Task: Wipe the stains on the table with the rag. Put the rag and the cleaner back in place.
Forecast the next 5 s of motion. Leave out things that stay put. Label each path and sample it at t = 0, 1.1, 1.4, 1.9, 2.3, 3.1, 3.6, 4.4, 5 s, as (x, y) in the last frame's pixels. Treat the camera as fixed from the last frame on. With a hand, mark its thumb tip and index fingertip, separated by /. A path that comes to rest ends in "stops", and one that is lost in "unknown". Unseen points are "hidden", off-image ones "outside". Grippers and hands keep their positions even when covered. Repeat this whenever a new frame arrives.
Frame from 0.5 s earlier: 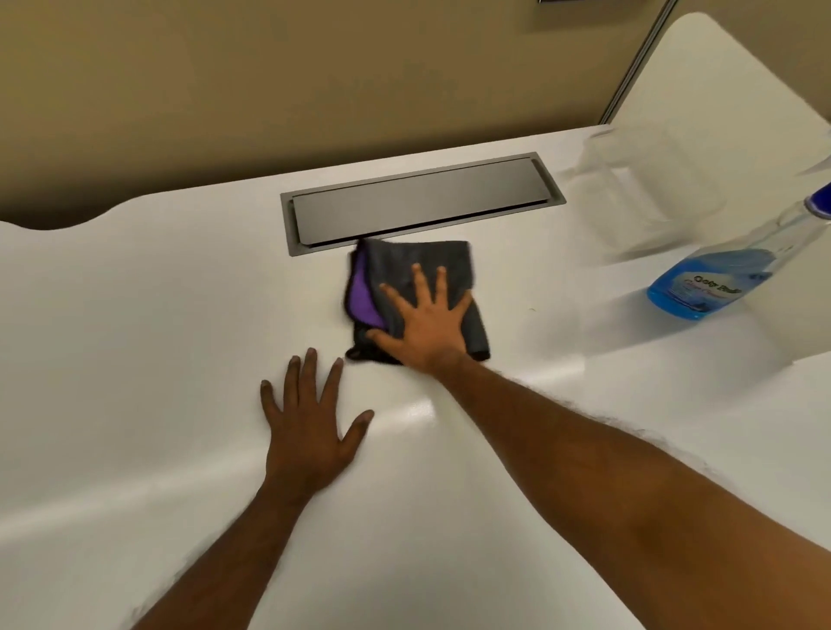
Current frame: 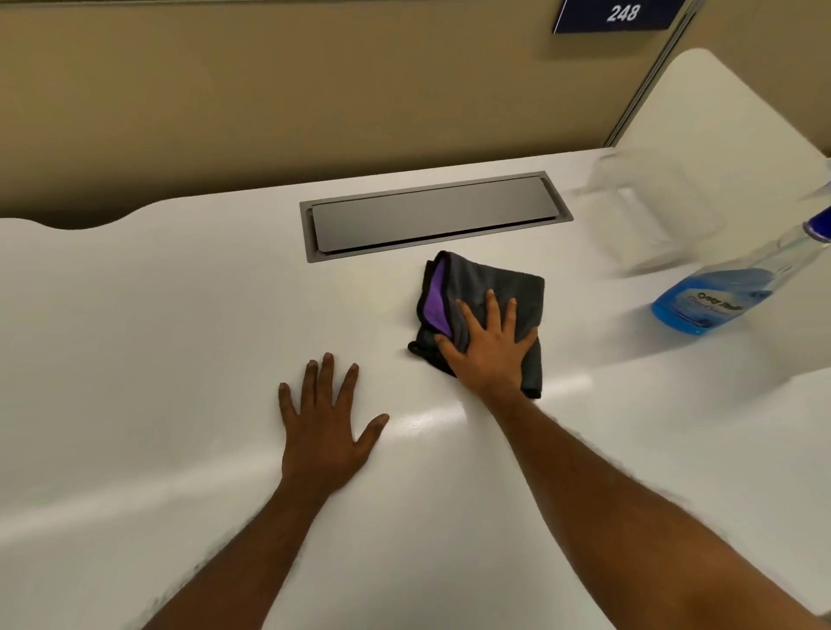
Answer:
dark gray and purple rag: (480, 318) (458, 451) (464, 454) (467, 449) (475, 431) (537, 387) (575, 348) (726, 118) (701, 182)
left hand: (380, 413)/(351, 367) (407, 433)/(387, 466) (427, 431)/(391, 455) (436, 447)/(393, 413) (440, 434)/(391, 409) (484, 398)/(477, 362) (536, 348)/(519, 318) (682, 108)/(662, 87) (688, 156)/(663, 166)
right hand: (439, 335)/(462, 300) (439, 479)/(448, 430) (513, 439)/(525, 417) (506, 437)/(522, 430) (543, 424)/(573, 417) (626, 383)/(633, 357) (655, 332)/(664, 316) (813, 76)/(808, 61) (750, 137)/(742, 130)

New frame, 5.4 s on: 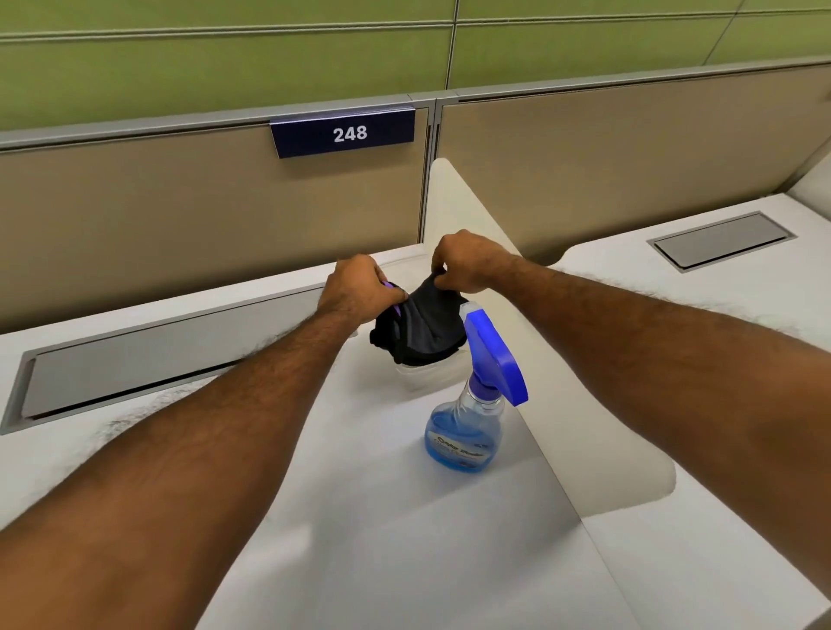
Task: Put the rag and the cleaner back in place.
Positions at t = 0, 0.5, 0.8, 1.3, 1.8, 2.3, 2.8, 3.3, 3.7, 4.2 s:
blue cleaner spray bottle: (473, 409) (473, 409) (473, 409) (473, 409) (473, 409) (470, 413) (496, 320) (448, 228) (423, 245) (425, 257)
left hand: (408, 294)/(384, 296) (416, 301)/(397, 302) (412, 302)/(393, 303) (369, 311)/(353, 301) (332, 423)/(314, 391) (361, 428)/(339, 392) (415, 353)/(383, 327) (413, 360)/(382, 326) (413, 361)/(382, 332) (411, 360)/(386, 341)
right hand: (439, 281)/(438, 277) (447, 303)/(444, 290) (447, 305)/(445, 294) (438, 269)/(445, 259) (503, 367)/(499, 345) (459, 418)/(472, 387) (479, 312)/(490, 288) (439, 222)/(446, 199) (409, 232)/(411, 221) (415, 257)/(417, 234)

